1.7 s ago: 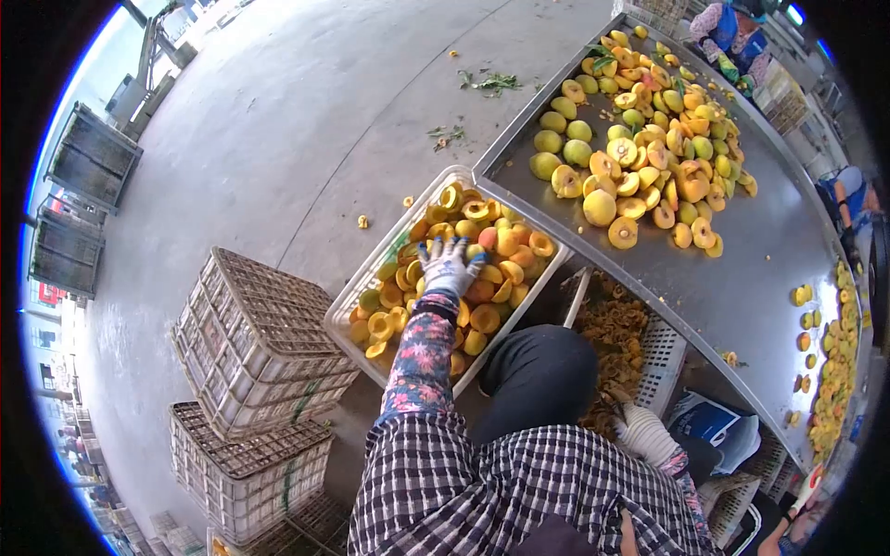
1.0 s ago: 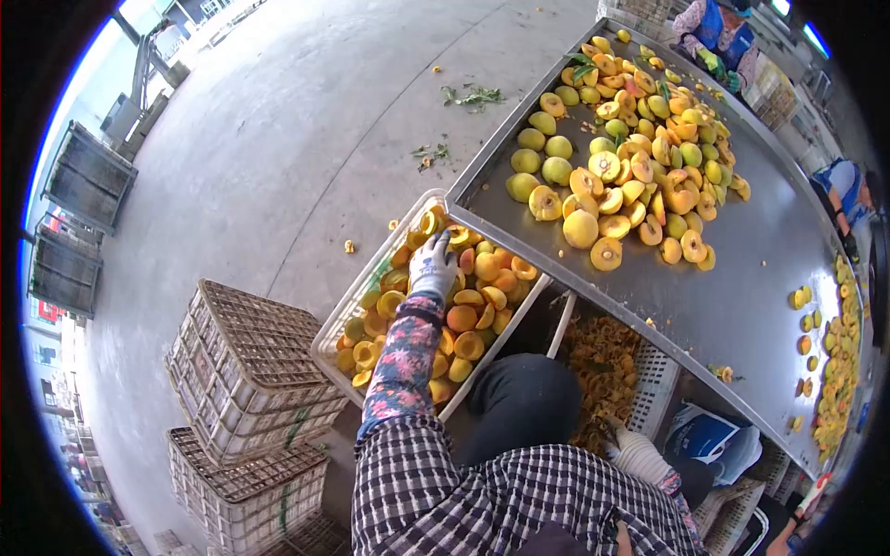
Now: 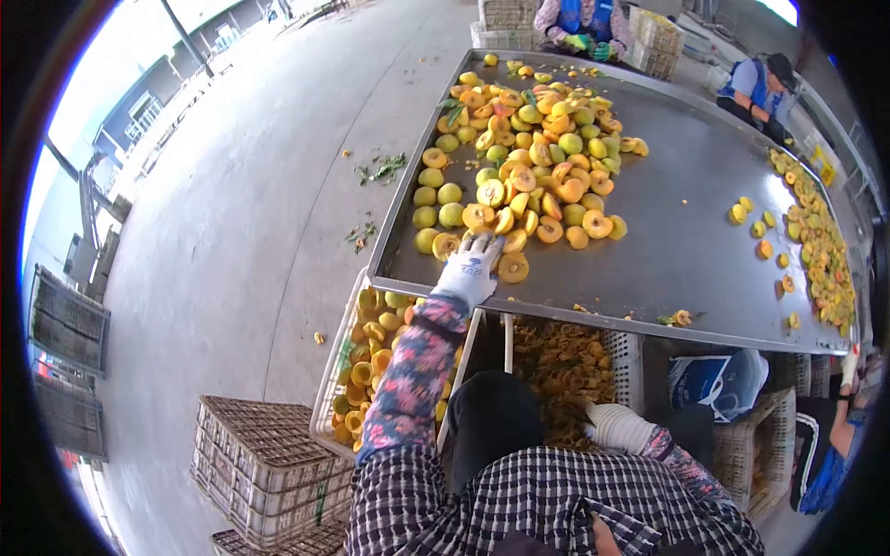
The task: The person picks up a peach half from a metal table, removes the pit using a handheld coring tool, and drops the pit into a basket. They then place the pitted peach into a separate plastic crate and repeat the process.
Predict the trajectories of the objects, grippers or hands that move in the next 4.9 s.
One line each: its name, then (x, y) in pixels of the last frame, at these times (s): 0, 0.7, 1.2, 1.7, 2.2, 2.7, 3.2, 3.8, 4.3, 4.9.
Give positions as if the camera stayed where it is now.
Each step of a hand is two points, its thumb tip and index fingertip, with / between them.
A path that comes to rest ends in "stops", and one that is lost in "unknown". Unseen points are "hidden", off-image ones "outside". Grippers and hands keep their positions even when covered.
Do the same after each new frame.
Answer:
metal coring tool: (578, 413) (645, 361) (635, 369) (631, 384) (639, 405) (619, 406) (611, 418) (596, 427) (607, 421) (640, 375)
yellow peach half: (480, 246) (593, 323) (612, 346) (609, 351) (620, 360) (592, 338) (378, 413) hidden hidden hidden
yellow peach half: (513, 267) (513, 267) (513, 267) (513, 267) (513, 267) (513, 267) (513, 267) (513, 267) (534, 281) (571, 307)
left hand: (491, 271)/(498, 240) (579, 295)/(613, 299) (617, 322)/(637, 330) (624, 329)/(637, 337) (636, 324)/(650, 344) (595, 310)/(605, 306) (373, 403)/(378, 395) (412, 452)/(404, 441) (542, 269)/(537, 253) (569, 283)/(587, 282)
right hand: (584, 428)/(589, 411) (642, 390)/(653, 364) (632, 396)/(642, 378) (629, 402)/(636, 385) (655, 397)/(635, 418) (627, 425)/(619, 420) (615, 434)/(616, 429) (602, 439)/(610, 434) (608, 438)/(613, 418) (637, 404)/(638, 386)

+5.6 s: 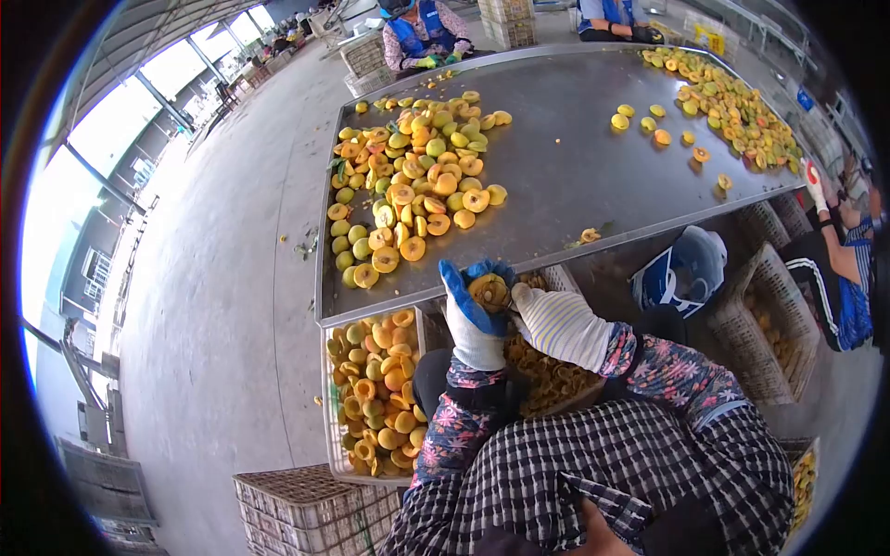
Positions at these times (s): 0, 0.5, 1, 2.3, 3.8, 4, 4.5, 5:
metal coring tool: (510, 304) (501, 298) (506, 318) (493, 319) (537, 341) (540, 334) (551, 338) (531, 306)
yellow peach half: (413, 249) (413, 249) (413, 249) (413, 249) (413, 249) (413, 249) (432, 265) (462, 289)
left hand: (443, 273)/(481, 273) (440, 275)/(483, 267) (448, 275)/(487, 274) (447, 268)/(485, 277) (368, 433)/(363, 433) (361, 333)/(353, 328) (439, 247)/(420, 241) (449, 275)/(449, 266)
right hand: (514, 316)/(523, 298) (509, 320)/(519, 294) (512, 332)/(521, 311) (498, 327)/(508, 346) (541, 348)/(545, 336) (544, 346)/(547, 335) (554, 346)/(558, 330) (537, 327)/(526, 295)

